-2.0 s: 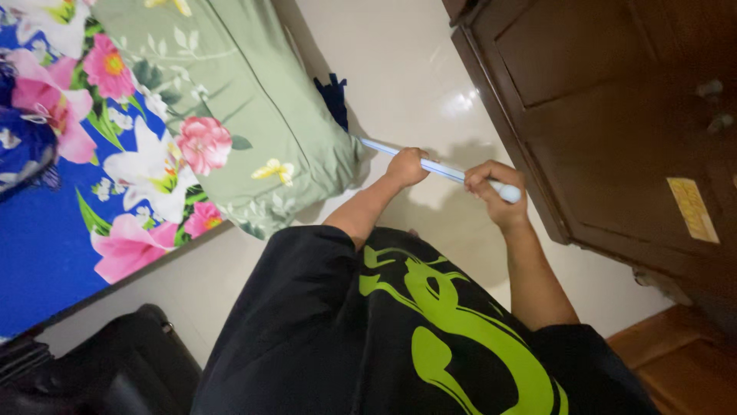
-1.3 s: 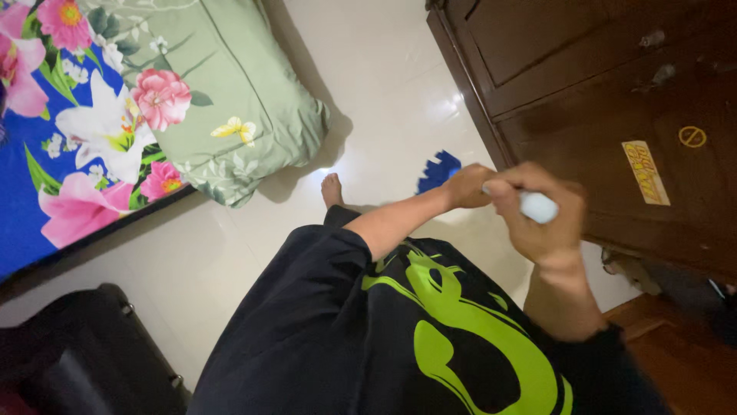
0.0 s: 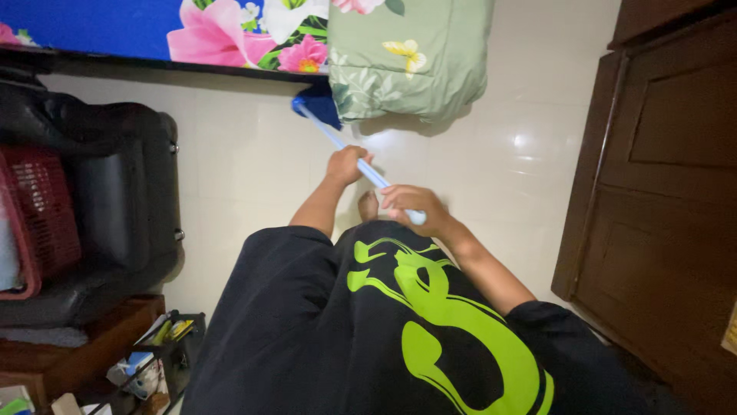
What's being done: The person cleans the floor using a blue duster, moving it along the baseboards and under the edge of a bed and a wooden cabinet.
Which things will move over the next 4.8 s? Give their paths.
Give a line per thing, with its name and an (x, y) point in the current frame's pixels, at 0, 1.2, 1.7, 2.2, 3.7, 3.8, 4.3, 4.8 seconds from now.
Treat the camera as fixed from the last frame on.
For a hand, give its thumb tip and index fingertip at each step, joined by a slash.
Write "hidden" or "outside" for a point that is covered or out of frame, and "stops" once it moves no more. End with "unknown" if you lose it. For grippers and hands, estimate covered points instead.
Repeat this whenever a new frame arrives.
blue mop with pale blue handle: (335, 139) (509, 155) (372, 131) (204, 121) (20, 59) (11, 48) outside outside
left hand: (371, 159)/(365, 161) (532, 196)/(526, 195) (425, 149)/(424, 148) (268, 139)/(264, 131) (99, 75)/(83, 67) (96, 62)/(82, 53) (70, 7)/(71, 9) outside
right hand: (391, 211)/(395, 211) (542, 211)/(548, 209) (457, 166)/(459, 176) (263, 154)/(262, 150) (75, 74)/(67, 68) (66, 63)/(58, 58) outside outside

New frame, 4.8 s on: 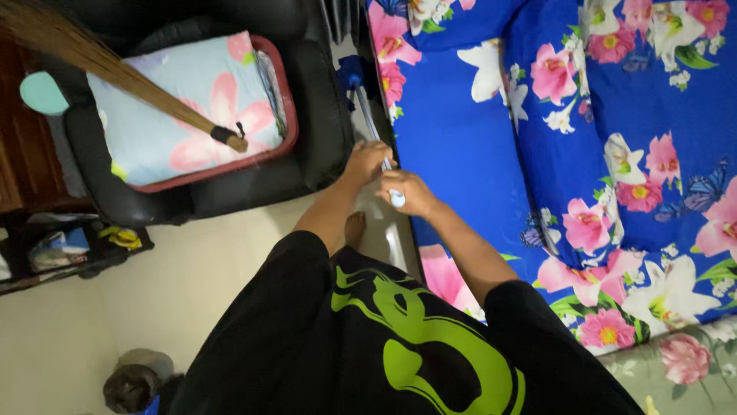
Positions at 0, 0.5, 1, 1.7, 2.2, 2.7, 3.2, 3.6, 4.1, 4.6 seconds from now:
blue mop with pale blue handle: (372, 129) (365, 104) (368, 115) (360, 113) (386, 236) (393, 385) (361, 313) (340, 234) (345, 355) (349, 410)
left hand: (393, 165)/(388, 162) (374, 156)/(383, 139) (401, 164)/(394, 165) (371, 152)/(379, 145) (399, 273)/(402, 274) outside (349, 321)/(356, 325) (338, 249)/(343, 254) (331, 362)/(332, 379) (328, 390)/(331, 394)
right hand: (379, 196)/(389, 192) (370, 174)/(382, 174) (384, 182)/(398, 190) (375, 180)/(377, 182) (392, 342)/(396, 351) outside (274, 388)/(289, 393) (277, 325)/(286, 334) outside outside

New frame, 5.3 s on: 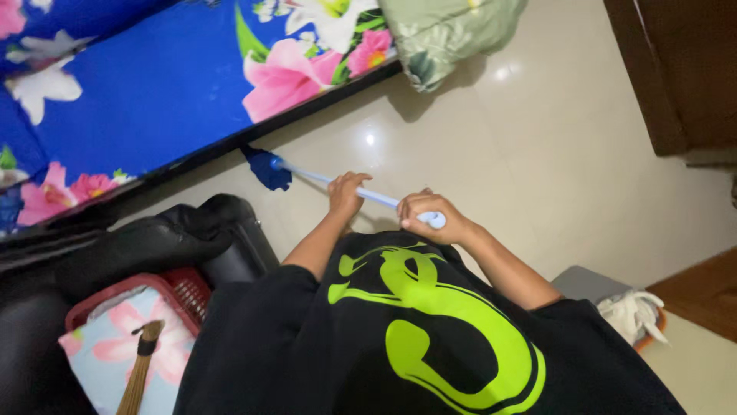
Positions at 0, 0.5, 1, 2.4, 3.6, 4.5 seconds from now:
blue mop with pale blue handle: (322, 179) (525, 102) (538, 116) outside outside outside
left hand: (359, 187)/(368, 181) (525, 143)/(534, 139) (537, 161)/(546, 160) (662, 55)/(657, 42) outside outside
right hand: (401, 229)/(413, 229) (563, 179)/(578, 186) (644, 165)/(641, 177) (734, 20)/(734, 26) outside outside

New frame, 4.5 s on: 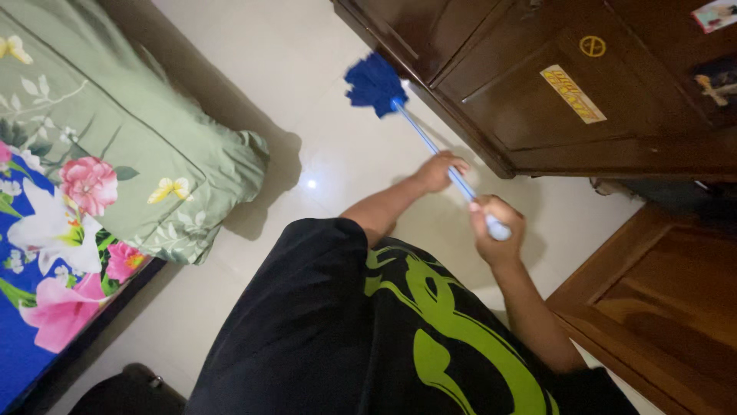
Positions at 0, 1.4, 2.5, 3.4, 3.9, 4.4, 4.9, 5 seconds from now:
blue mop with pale blue handle: (430, 143) (302, 185) (332, 238) (297, 312) (291, 325) (431, 224) (472, 222) (461, 229)
left hand: (456, 176)/(465, 170) (338, 195)/(343, 184) (381, 228)/(390, 221) (350, 288)/(349, 284) (326, 295)/(325, 283) (457, 211)/(463, 202) (522, 217)/(506, 218) (516, 216)/(498, 218)
right hand: (475, 205)/(474, 209) (325, 280)/(339, 266) (372, 317)/(382, 320) (364, 309)/(364, 315) (351, 332)/(354, 332) (479, 316)/(484, 315) (575, 268)/(570, 272) (582, 255)/(573, 261)

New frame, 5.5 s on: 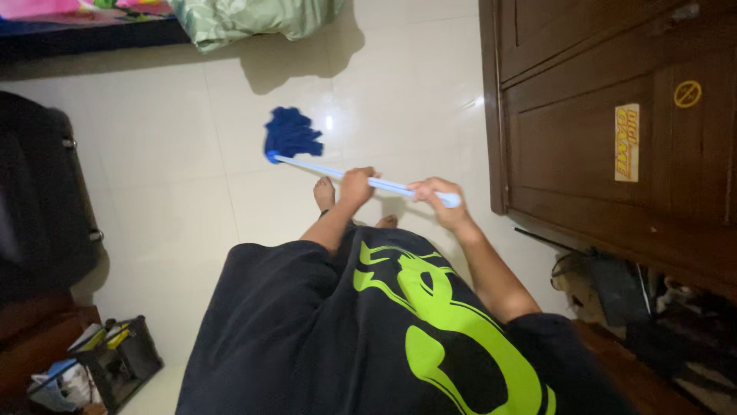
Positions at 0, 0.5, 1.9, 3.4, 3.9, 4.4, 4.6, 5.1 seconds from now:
blue mop with pale blue handle: (334, 173) (366, 152) (278, 175) (136, 106) (60, 138) outside outside outside
left hand: (377, 175)/(374, 176) (400, 160)/(408, 151) (334, 183)/(338, 176) (225, 133)/(228, 135) (142, 137)/(146, 135) (48, 168)/(48, 179) (17, 180)/(28, 194) outside
right hand: (421, 189)/(416, 196) (454, 195)/(452, 197) (358, 192)/(358, 199) (26, 201)/(39, 191) (70, 210)/(71, 206) outside outside outside

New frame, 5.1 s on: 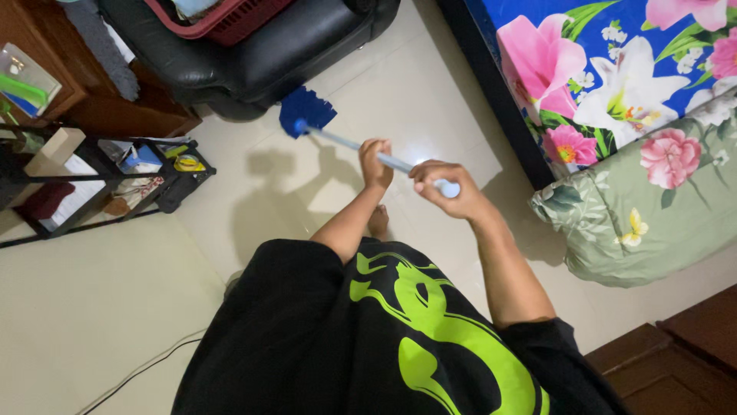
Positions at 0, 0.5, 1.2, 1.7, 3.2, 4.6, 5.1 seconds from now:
blue mop with pale blue handle: (351, 144) (440, 106) (340, 129) (444, 82) outside outside outside
left hand: (387, 143)/(385, 147) (458, 136)/(452, 137) (379, 139)/(373, 146) (473, 98)/(463, 108) outside outside outside
right hand: (414, 189)/(428, 194) (437, 185)/(449, 189) (416, 160)/(424, 166) (519, 125)/(527, 131) outside outside outside

